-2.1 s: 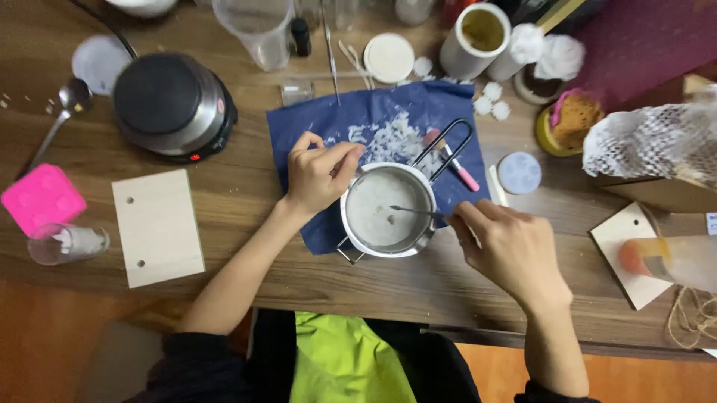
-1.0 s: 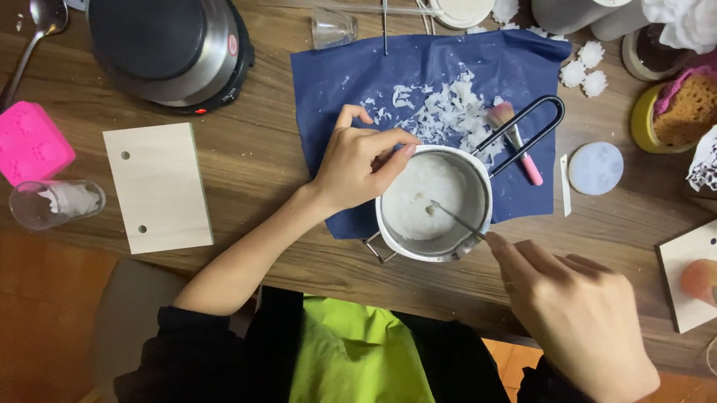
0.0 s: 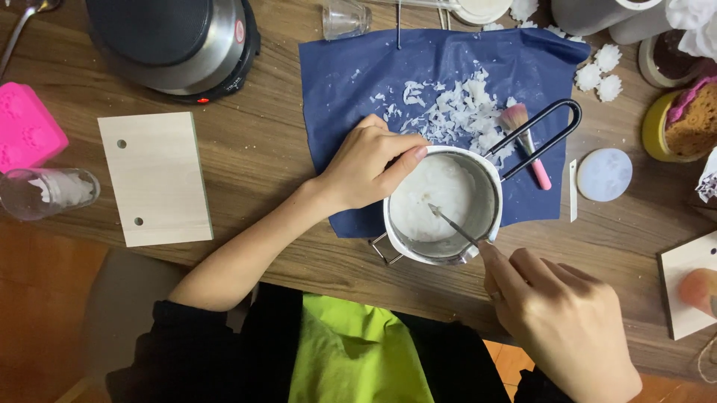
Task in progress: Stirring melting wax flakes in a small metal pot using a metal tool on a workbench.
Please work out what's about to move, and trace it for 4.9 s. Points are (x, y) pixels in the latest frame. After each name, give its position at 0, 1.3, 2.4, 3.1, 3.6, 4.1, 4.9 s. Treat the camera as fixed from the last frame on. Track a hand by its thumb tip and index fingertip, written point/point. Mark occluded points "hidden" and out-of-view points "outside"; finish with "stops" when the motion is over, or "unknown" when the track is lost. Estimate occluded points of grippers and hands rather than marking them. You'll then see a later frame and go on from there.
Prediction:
thin metal stirring tool: (464, 233) (463, 210) (468, 232) (467, 230) (466, 228) (463, 223) (470, 217)
left hand: (424, 150)/(411, 172) (425, 147)/(400, 168) (423, 145)/(390, 169) stops
right hand: (502, 264)/(487, 249) (501, 236)/(483, 213) (533, 258)/(494, 251) (521, 249)/(494, 251) (500, 249)/(493, 252) (485, 234)/(506, 253) (496, 234)/(493, 226)

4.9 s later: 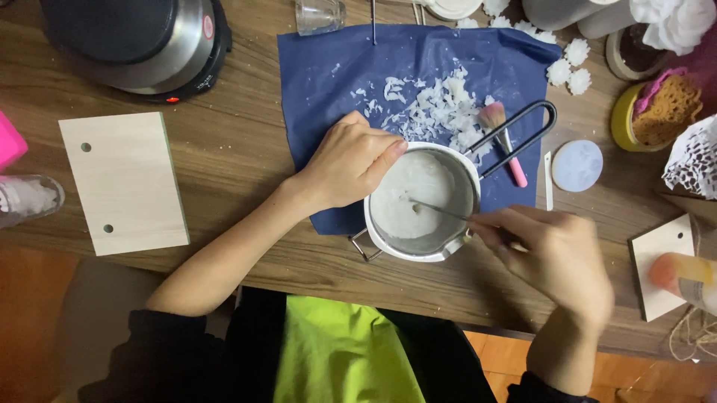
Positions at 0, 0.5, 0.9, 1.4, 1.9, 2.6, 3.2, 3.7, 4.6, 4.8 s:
thin metal stirring tool: (453, 215) (421, 229) (463, 217) (454, 225) (451, 225) (445, 226) (453, 229) (473, 246) (454, 235) (444, 242)
right hand: (478, 230)/(475, 222) (438, 247)/(442, 252) (500, 229)/(505, 227) (480, 238)/(491, 239) (482, 240)/(498, 256) (466, 242)/(478, 260) (492, 250)/(491, 267) (494, 274)/(498, 268) (498, 257)/(477, 250) (484, 275)/(465, 259)

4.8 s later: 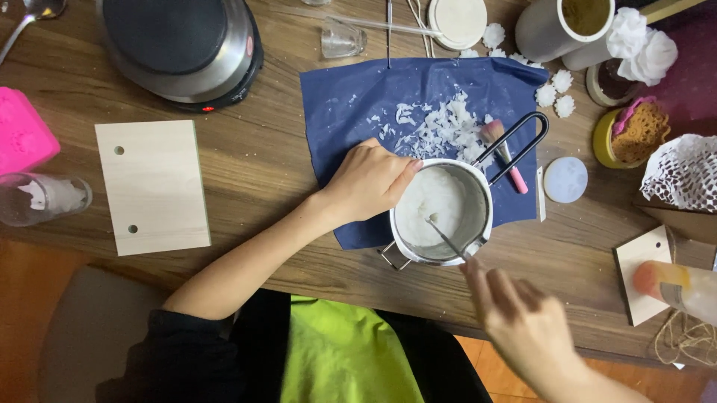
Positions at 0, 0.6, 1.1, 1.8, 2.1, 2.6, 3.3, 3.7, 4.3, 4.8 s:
thin metal stirring tool: (454, 246) (453, 243) (464, 231) (452, 239) (444, 218) (482, 238) (495, 260) (506, 255) (504, 256) (479, 237)
left hand: (420, 165)/(395, 184) (421, 165)/(397, 182) (422, 164)/(398, 183) (419, 161)/(387, 181) (417, 162)/(394, 183) (419, 163)/(391, 184) (267, 98)/(131, 32) (272, 96)/(193, 42) (263, 94)/(190, 26) (439, 161)/(438, 95)
right hand: (491, 276)/(474, 261) (470, 264)/(478, 277) (478, 248)/(477, 244) (466, 255)/(475, 254) (456, 226)/(486, 237) (505, 246)/(533, 267) (518, 271)/(546, 279) (526, 269)/(552, 274) (529, 266)/(555, 280) (499, 242)/(520, 264)

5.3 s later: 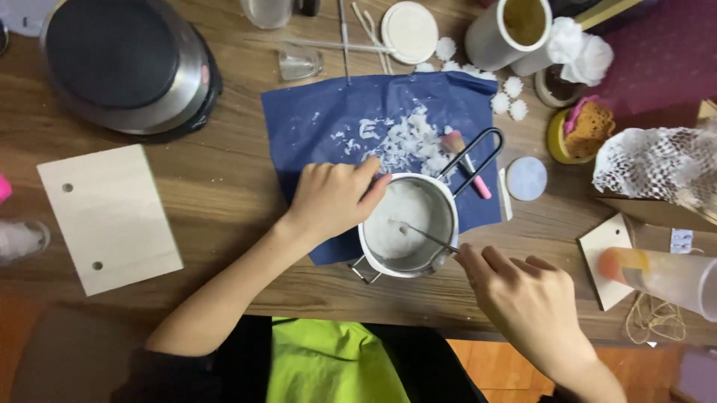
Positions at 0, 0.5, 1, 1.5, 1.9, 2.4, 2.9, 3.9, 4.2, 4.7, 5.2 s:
thin metal stirring tool: (439, 241) (431, 237) (427, 241) (420, 239) (424, 242) (422, 246) (422, 247) (423, 241) (436, 245) (433, 236) (426, 232)
left hand: (386, 177)/(365, 178) (384, 179)/(366, 187) (383, 182)/(365, 191) (379, 180)/(347, 201) (380, 183)/(347, 204) (381, 184)/(346, 205) (379, 186)/(351, 200) (387, 188)/(355, 204) (380, 188)/(351, 199) stops
right hand: (472, 249)/(472, 263) (451, 245)/(473, 257) (471, 247)/(468, 270) (462, 256)/(452, 258) (467, 262)/(456, 256) (461, 276)/(452, 259) (448, 269)/(443, 291) (453, 249)/(455, 261) (463, 249)/(469, 264) (471, 241)/(471, 250) (458, 243)/(458, 248)

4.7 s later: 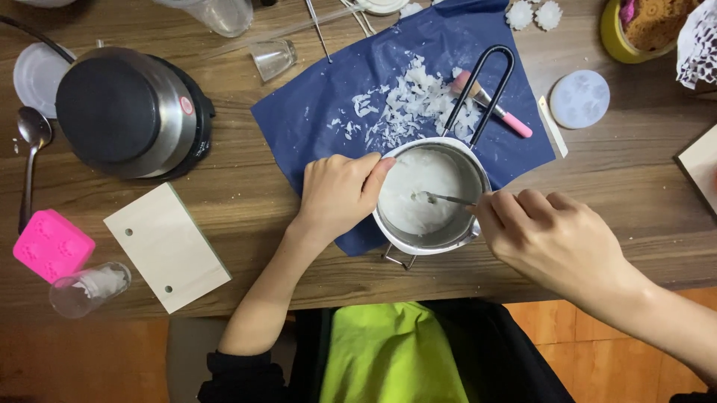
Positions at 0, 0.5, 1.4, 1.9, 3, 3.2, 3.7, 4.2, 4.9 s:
thin metal stirring tool: (457, 200) (452, 196) (453, 205) (449, 197) (442, 199) (442, 197) (436, 207) (447, 199) (422, 182)
right hand: (503, 196)/(506, 207) (492, 200)/(495, 206) (506, 216)/(499, 226) (495, 206)/(486, 203) (492, 211)/(480, 211) (487, 207)/(476, 207) (450, 223)/(451, 204) (502, 209)/(479, 202) (461, 148)/(468, 179)

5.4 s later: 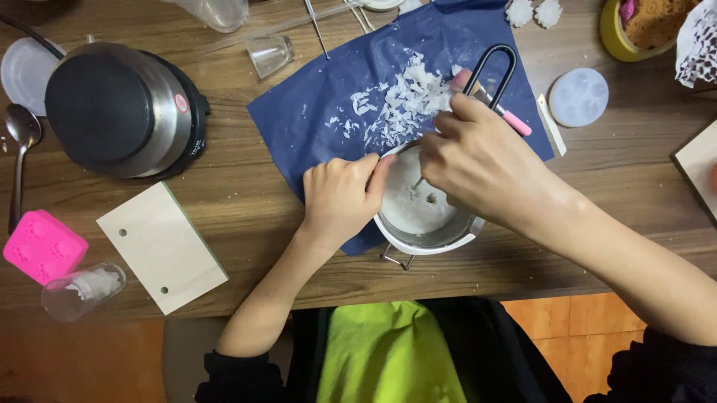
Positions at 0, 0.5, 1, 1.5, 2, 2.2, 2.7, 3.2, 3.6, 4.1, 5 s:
thin metal stirring tool: (419, 182) (441, 201) (447, 190) (436, 187) (432, 198) (430, 203) (435, 185) (487, 151) (422, 191) (425, 195) (424, 118)
right hand: (444, 144)/(462, 170) (479, 215)/(476, 216) (490, 199)/(491, 203) (476, 185)/(482, 193) (442, 179)/(440, 192) (468, 214)/(464, 201) (472, 176)/(478, 179) (452, 176)/(462, 181) (442, 172)/(447, 178) (460, 195)/(455, 190) (429, 163)/(439, 175)

